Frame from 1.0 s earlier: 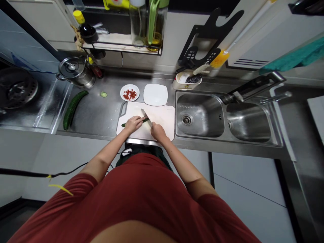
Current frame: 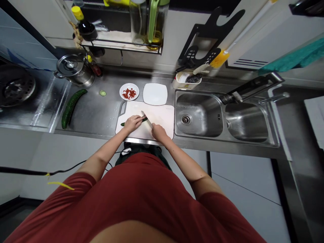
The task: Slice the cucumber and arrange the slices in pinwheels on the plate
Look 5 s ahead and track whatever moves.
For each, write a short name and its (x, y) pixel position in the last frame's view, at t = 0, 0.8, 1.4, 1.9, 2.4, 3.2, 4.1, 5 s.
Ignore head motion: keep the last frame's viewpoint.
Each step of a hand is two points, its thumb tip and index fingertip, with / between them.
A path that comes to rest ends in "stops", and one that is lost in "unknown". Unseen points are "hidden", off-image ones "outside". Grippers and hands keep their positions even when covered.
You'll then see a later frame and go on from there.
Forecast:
kitchen knife with black handle: (149, 122) (146, 117) (147, 120) (145, 117) (148, 123) (145, 118) (147, 122) (148, 123)
right hand: (154, 129)/(152, 128) (151, 124)/(149, 122) (152, 126)/(150, 125) (150, 123)/(148, 122) (153, 128)/(151, 127) (150, 123)/(147, 121) (152, 127)/(150, 126) (153, 129)/(150, 127)

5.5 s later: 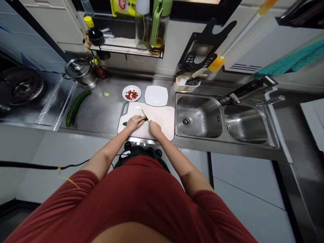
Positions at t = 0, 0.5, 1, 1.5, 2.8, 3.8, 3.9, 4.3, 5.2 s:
kitchen knife with black handle: (148, 121) (146, 118) (150, 124) (152, 127) (148, 120) (161, 126) (161, 125) (163, 126) (165, 125)
round cucumber slice: hidden hidden hidden hidden hidden (155, 120) (155, 120) (153, 121) (132, 105)
left hand: (143, 121)/(145, 117) (143, 121)/(145, 117) (143, 121)/(145, 117) (143, 121)/(145, 117) (143, 121)/(145, 117) (142, 113)/(143, 110) (144, 112)/(145, 110) (153, 121)/(153, 119) (131, 106)/(131, 106)
right hand: (152, 126)/(150, 125) (150, 123)/(148, 121) (155, 131)/(153, 129) (157, 134)/(155, 132) (153, 126)/(150, 124) (164, 128)/(161, 126) (164, 128)/(161, 124) (162, 127)/(159, 121) (167, 128)/(165, 124)

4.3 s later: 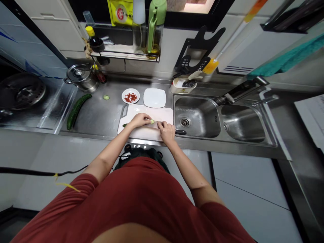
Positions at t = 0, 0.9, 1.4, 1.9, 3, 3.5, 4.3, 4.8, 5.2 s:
kitchen knife with black handle: (162, 126) (164, 126) (164, 126) (164, 126) (151, 123) (151, 124) (148, 124) (151, 128) (149, 125)
dark green cucumber with cut end: (126, 126) (126, 126) (126, 126) (126, 126) (135, 121) stops
round cucumber slice: (152, 122) (132, 108) stops
left hand: (152, 122)/(152, 120) (131, 108)/(130, 108) (132, 109)/(131, 107) (132, 108)/(130, 106) (143, 123)/(144, 119) stops
right hand: (161, 128)/(158, 122) (166, 129)/(164, 125) (166, 130)/(164, 126) (166, 129)/(164, 125) (154, 127)/(154, 126) (153, 127)/(153, 126) (152, 129)/(151, 128) (155, 133)/(153, 132) (153, 130)/(151, 129)

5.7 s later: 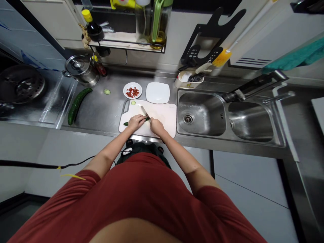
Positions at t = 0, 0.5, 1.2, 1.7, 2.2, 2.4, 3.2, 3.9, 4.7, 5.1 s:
kitchen knife with black handle: (148, 117) (150, 121) (148, 118) (150, 122) (151, 122) (150, 121) (151, 123) (150, 122) (151, 124) (148, 118)
right hand: (152, 123)/(151, 121) (154, 126)/(153, 124) (152, 123)/(150, 121) (155, 128)/(153, 126) (155, 128)/(153, 127) (154, 127)/(152, 125) (154, 128)/(153, 127) (154, 128)/(152, 126) (155, 131)/(154, 129) (153, 126)/(151, 124)

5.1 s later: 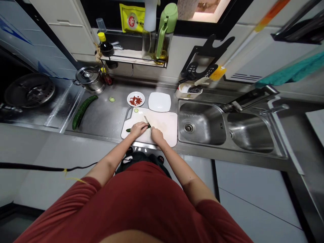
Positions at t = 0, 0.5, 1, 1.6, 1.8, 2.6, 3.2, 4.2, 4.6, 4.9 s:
kitchen knife with black handle: (150, 126) (152, 131) (150, 127) (151, 129) (152, 131) (150, 127) (150, 127) (161, 131) (165, 127) (166, 125)
left hand: (146, 127)/(149, 125) (147, 127)/(149, 125) (146, 127)/(149, 125) (147, 127)/(149, 125) (147, 127)/(149, 125) (147, 127)/(148, 125) (147, 127)/(149, 125) (147, 126)/(148, 122) (141, 118)/(141, 115) (148, 115)/(148, 113)
right hand: (154, 133)/(152, 131) (157, 138)/(155, 135) (155, 134)/(153, 132) (156, 135)/(154, 134) (157, 138)/(155, 136) (155, 134)/(153, 132) (155, 134)/(153, 132) (163, 134)/(162, 133) (166, 128)/(165, 126) (166, 127)/(164, 123)

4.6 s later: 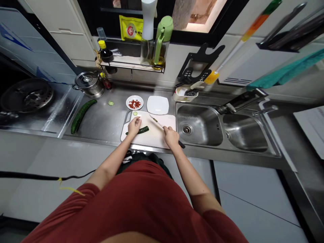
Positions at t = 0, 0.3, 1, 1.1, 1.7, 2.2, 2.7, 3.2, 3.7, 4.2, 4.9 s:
kitchen knife with black handle: (164, 129) (165, 127) (166, 132) (167, 132) (168, 132) (167, 132) (167, 130) (167, 126) (156, 130) (152, 131) (154, 135)
round cucumber slice: (154, 119) (152, 121) (143, 119) (139, 117) (138, 114) stops
left hand: (140, 121)/(141, 118) (147, 118)/(147, 115) (142, 119)/(141, 119) (138, 118)/(138, 118) (135, 114)/(137, 113) (137, 116)/(139, 116) (136, 116)/(137, 114) (140, 122)/(141, 120) (146, 132)/(146, 128) (146, 130)/(147, 127) (146, 129)/(147, 127)
right hand: (165, 130)/(163, 129) (165, 129)/(163, 125) (167, 134)/(165, 130) (168, 135)/(167, 131) (169, 136)/(168, 132) (169, 136)/(167, 132) (168, 133)/(167, 132) (166, 128)/(164, 127) (156, 133)/(156, 133) (155, 135)/(154, 135) (157, 141)/(156, 140)

